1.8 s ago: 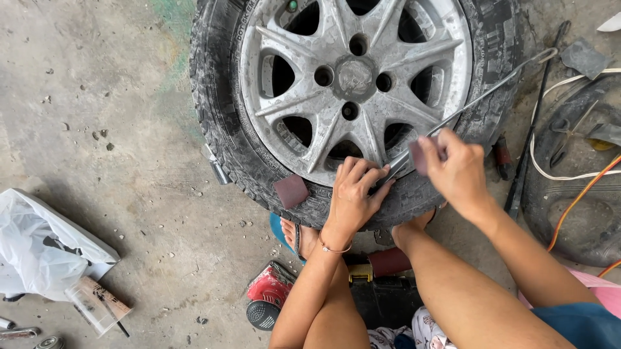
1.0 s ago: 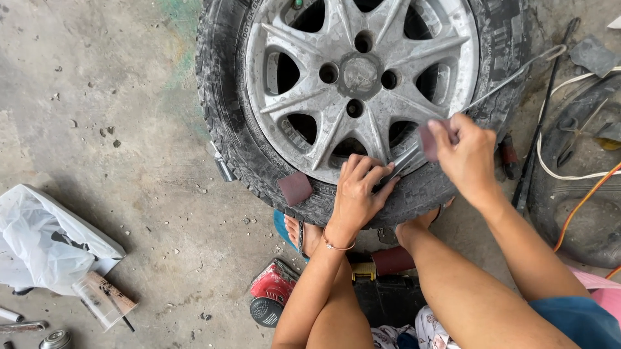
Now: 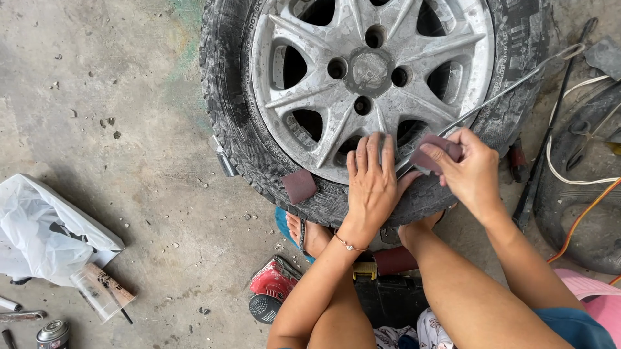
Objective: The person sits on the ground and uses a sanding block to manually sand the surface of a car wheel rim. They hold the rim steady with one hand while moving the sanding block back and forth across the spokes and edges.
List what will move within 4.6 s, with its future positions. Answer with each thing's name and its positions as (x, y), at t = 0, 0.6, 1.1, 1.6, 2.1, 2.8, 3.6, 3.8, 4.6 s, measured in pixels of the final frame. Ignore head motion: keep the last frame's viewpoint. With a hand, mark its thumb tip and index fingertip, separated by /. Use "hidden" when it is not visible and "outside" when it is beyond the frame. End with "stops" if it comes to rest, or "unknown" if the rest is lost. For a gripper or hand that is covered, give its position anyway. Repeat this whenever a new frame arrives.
folded maroon sandpaper: (434, 154) (442, 142) (446, 125) (434, 133) (425, 157) (427, 149) (446, 123) (434, 134) (431, 127)
left hand: (418, 172)/(389, 136) (427, 167)/(394, 120) (422, 160)/(394, 119) (418, 158)/(394, 118) (411, 165)/(393, 119) (405, 162)/(390, 119) (412, 160)/(403, 131) stops
right hand: (425, 151)/(442, 154) (430, 132)/(452, 134) (439, 115)/(460, 119) (427, 124)/(441, 128) (418, 148)/(435, 124) (420, 146)/(429, 121) (436, 111)/(455, 119) (427, 123)/(435, 134) (426, 133)/(433, 124)

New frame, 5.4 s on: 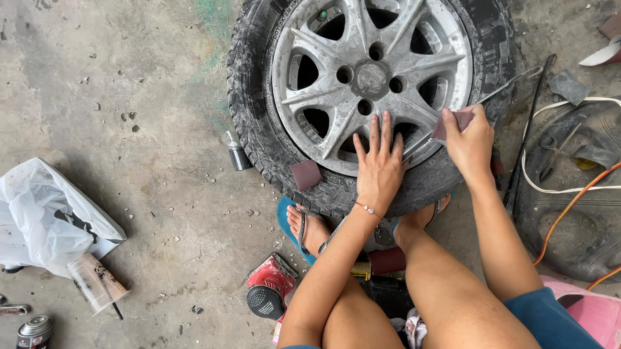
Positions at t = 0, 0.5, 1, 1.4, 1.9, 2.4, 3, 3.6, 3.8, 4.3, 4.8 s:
folded maroon sandpaper: (452, 124) (433, 132) (424, 143) (434, 120) (428, 129) (419, 146) (427, 133) (427, 126) (413, 148) (425, 132) (437, 115)
right hand: (443, 111)/(460, 118) (427, 124)/(434, 130) (420, 136)/(425, 139) (430, 122)/(440, 117) (427, 133)/(432, 127) (415, 143)/(421, 142) (420, 132)/(429, 129) (426, 134)/(431, 127) (412, 150)/(417, 141) (419, 144)/(422, 139) (435, 114)/(443, 113)

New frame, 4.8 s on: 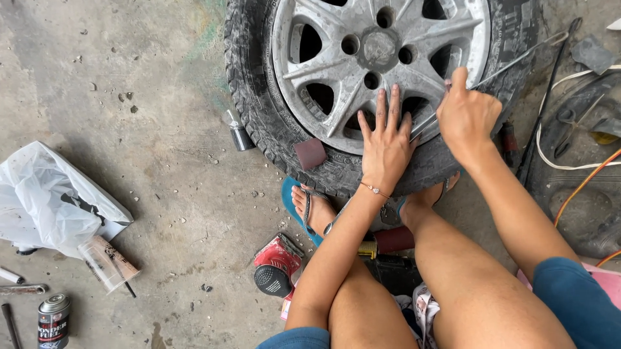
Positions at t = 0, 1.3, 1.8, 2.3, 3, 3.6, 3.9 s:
folded maroon sandpaper: (449, 87) hidden (449, 82) (478, 111) (495, 117) (490, 120) (485, 119)
left hand: (416, 140)/(407, 116) (413, 141)/(405, 120) (413, 140)/(400, 131) (420, 137)/(406, 108) (479, 154)/(469, 121) (460, 130)/(454, 101) (461, 130)/(457, 104)
right hand: (447, 86)/(456, 84) (433, 115)/(436, 106) (453, 72)/(447, 85) (472, 95)/(486, 103) (492, 98)/(505, 111) (486, 101)/(498, 113) (480, 102)/(492, 113)

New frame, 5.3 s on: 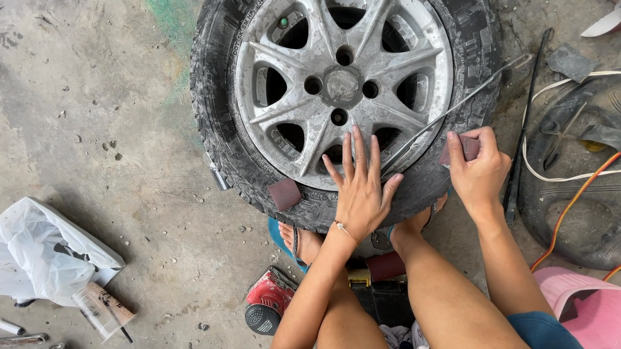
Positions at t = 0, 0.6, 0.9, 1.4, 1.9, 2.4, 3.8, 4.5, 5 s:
folded maroon sandpaper: (461, 149) (458, 149) (458, 150) (449, 154) (447, 153) (423, 154) (398, 159) (412, 138) (405, 152)
left hand: (402, 175)/(375, 137) (398, 208)/(396, 172) (385, 225)/(397, 198) (362, 228)/(383, 219) (406, 236)/(404, 182) (396, 176)/(366, 137) (393, 178)/(387, 147) (394, 177)/(384, 149) (393, 176)/(383, 151)
right hand: (451, 134)/(466, 143) (449, 134)/(465, 143) (448, 134)/(464, 144) (438, 139)/(454, 147) (435, 137)/(452, 145) (408, 145)/(422, 146) (396, 144)/(400, 156) (411, 123)/(416, 136) (400, 140)/(408, 152)

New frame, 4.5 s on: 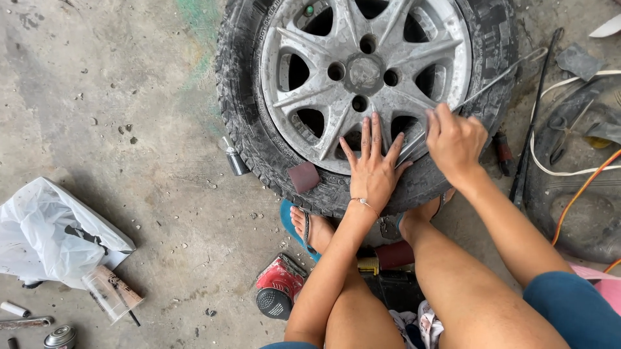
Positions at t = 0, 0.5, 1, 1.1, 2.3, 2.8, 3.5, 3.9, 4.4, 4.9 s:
folded maroon sandpaper: (430, 126) (423, 139) (410, 153) (426, 133) (423, 135) (438, 120) (456, 117) (474, 126) (433, 140) (408, 145)
left hand: (411, 164)/(402, 136) (410, 163)/(401, 138) (407, 166)/(400, 140) (409, 164)/(400, 139) (410, 163)/(400, 139) (411, 162)/(401, 138) (410, 163)/(400, 136) (410, 161)/(400, 136) (411, 163)/(394, 133) (380, 147)/(380, 142)
right hand: (430, 111)/(434, 124) (418, 127)/(426, 139) (405, 143)/(413, 155) (422, 121)/(431, 131) (419, 125)/(426, 133) (432, 108)/(443, 117) (449, 100)/(461, 111) (473, 112)/(487, 134) (435, 131)/(436, 139) (467, 139)/(424, 131)

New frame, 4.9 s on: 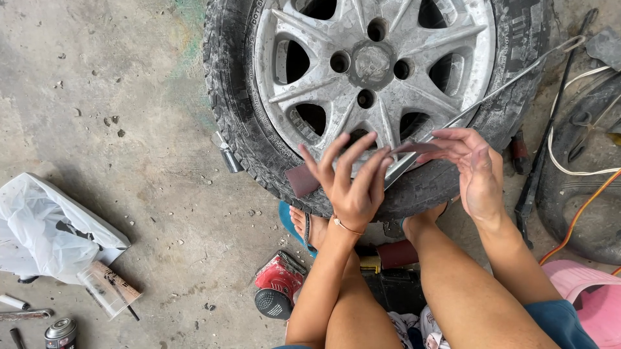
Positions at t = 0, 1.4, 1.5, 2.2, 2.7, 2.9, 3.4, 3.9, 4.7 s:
folded maroon sandpaper: (419, 149) (411, 154) (413, 154) (406, 162) (425, 153) (423, 155) (431, 166) (442, 174) (466, 167)
left hand: (389, 157)/(389, 151) (421, 169)/(393, 138) (422, 168)/(393, 136) (407, 165)/(392, 132) (423, 164)/(412, 143) (417, 162)/(410, 141) (422, 169)/(412, 153) (430, 171)/(413, 162) (399, 158)/(381, 161)
right hand: (488, 148)/(437, 133) (425, 162)/(425, 155) (433, 159)/(434, 156) (414, 168)/(417, 162) (447, 145)/(442, 143) (442, 147)/(437, 145) (436, 152)/(435, 133) (491, 155)/(437, 140) (492, 147)/(482, 143)

